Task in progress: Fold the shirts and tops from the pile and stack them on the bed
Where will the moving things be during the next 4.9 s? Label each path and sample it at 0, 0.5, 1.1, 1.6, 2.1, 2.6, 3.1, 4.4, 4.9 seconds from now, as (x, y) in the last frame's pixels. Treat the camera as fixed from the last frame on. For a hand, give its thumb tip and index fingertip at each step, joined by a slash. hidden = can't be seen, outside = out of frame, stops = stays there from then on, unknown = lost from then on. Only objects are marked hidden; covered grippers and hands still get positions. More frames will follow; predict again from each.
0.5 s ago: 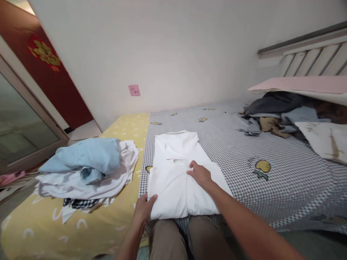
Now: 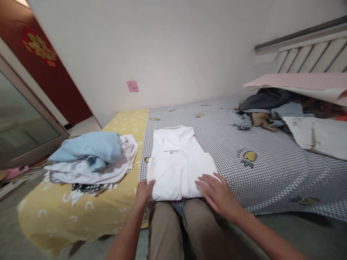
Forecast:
white collared shirt: (179, 168) (181, 167) (181, 168) (181, 172) (182, 178) (176, 162) (175, 160) (176, 166) (175, 165)
left hand: (154, 181)/(153, 183) (159, 199)/(166, 189) (153, 192)/(161, 185) unknown
right hand: (207, 190)/(195, 182) (216, 188)/(200, 181) (217, 188)/(205, 181) unknown

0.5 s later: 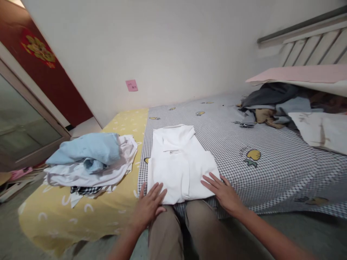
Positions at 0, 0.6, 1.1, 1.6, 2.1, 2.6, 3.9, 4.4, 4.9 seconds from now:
white collared shirt: (180, 168) (182, 169) (181, 174) (180, 181) (177, 165) (175, 164) (176, 166) (176, 164) (164, 159)
left hand: (158, 201)/(166, 190) (153, 193)/(161, 186) unknown

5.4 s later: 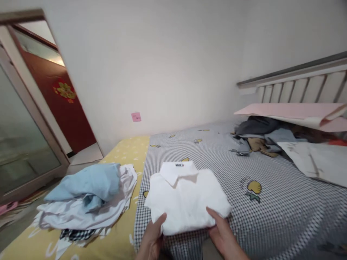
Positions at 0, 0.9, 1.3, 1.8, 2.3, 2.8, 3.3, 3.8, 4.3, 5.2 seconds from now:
white collared shirt: (187, 199) (194, 212) (198, 209) (200, 211) (197, 214) (193, 212) (190, 209) (191, 208) (188, 206) (188, 211)
left hand: (166, 212)/(163, 211) (158, 208)/(152, 207) (158, 207)/(162, 207) (167, 220)/(170, 206) unknown

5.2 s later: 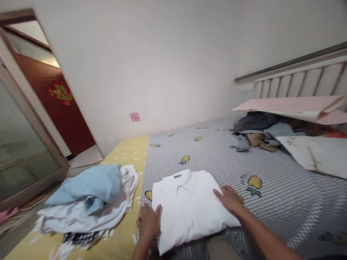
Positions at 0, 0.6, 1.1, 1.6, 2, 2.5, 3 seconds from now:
white collared shirt: (190, 208) (192, 190) (249, 168) (256, 170) (258, 169) (256, 171) (256, 171)
right hand: (215, 190)/(218, 192) (212, 183)/(210, 176) (279, 152)/(280, 140) (245, 175)/(241, 169) (231, 175)/(229, 173) (228, 171)/(231, 173) (229, 167)/(230, 173)

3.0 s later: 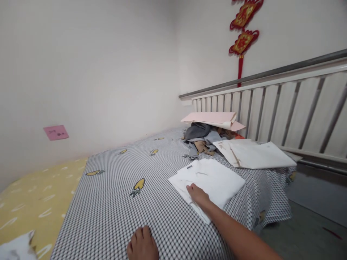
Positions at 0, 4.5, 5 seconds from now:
white collared shirt: (209, 183) outside outside

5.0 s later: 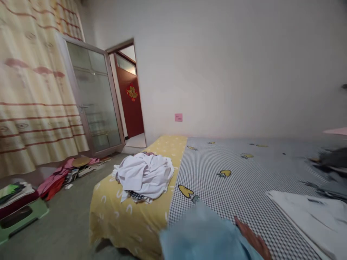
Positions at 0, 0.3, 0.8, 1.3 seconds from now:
light blue shirt: (180, 220) outside outside outside

